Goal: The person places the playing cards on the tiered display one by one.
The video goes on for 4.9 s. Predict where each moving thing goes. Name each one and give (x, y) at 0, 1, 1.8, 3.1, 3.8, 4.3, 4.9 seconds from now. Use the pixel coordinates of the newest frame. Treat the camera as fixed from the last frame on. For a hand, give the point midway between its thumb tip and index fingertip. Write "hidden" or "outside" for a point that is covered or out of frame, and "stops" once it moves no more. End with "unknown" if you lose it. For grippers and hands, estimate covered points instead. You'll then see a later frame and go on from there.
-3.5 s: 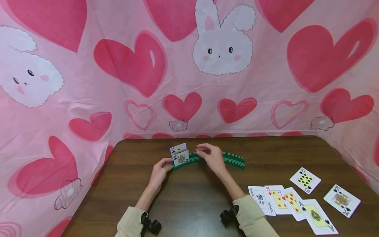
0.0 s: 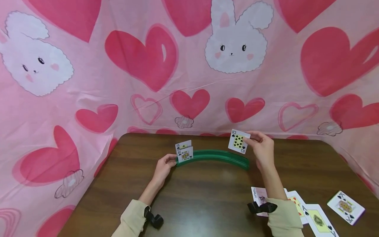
ten of spades card: (239, 142) (225, 142) (213, 146) (201, 146) stops
right hand: (246, 135) (231, 136) (219, 141) (207, 142) (207, 143) (208, 142) (223, 142)

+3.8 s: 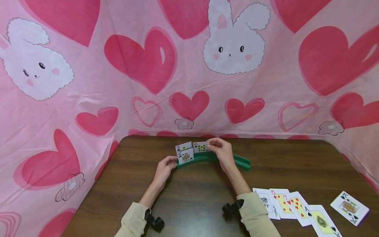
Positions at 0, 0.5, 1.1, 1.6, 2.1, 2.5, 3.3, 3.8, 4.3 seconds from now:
joker card: (266, 203) (266, 203) (266, 203) (266, 203) (266, 203) (266, 203) (265, 190) (264, 186) (268, 174)
right hand: (207, 144) (208, 144) (223, 143) (240, 153) (260, 169) (261, 182) (264, 186) (265, 181) (270, 166)

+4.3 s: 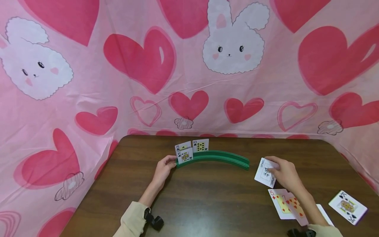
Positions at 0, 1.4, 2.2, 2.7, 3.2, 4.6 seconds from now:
joker card: (266, 172) (257, 142) (253, 136) (245, 135) (241, 132) (232, 132)
right hand: (269, 166) (261, 136) (259, 129) (252, 129) (249, 127) (240, 124)

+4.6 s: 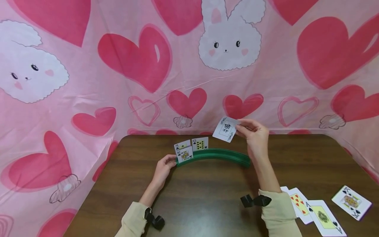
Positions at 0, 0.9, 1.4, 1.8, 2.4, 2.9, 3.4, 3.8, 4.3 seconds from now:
joker card: (226, 129) (213, 135) (209, 140) (206, 143) (204, 147) (204, 150) stops
right hand: (238, 121) (223, 129) (217, 134) (214, 136) (211, 141) (211, 144) stops

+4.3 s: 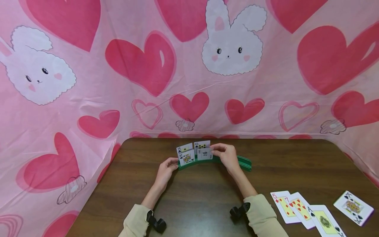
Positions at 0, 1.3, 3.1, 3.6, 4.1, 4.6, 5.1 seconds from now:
king of spades card: (354, 207) (354, 207) hidden hidden hidden (316, 163) (310, 156)
right hand: (212, 149) (281, 150) unknown

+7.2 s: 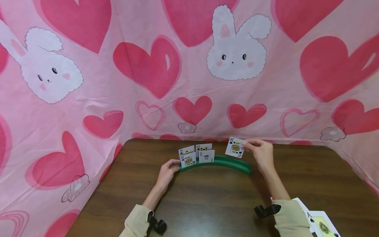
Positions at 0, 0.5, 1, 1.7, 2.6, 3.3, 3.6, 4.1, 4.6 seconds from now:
king of spades card: (236, 147) (227, 149) (222, 149) stops
right hand: (244, 142) (235, 142) (230, 143) (229, 143) (233, 149) (272, 166) (288, 184) (316, 210) unknown

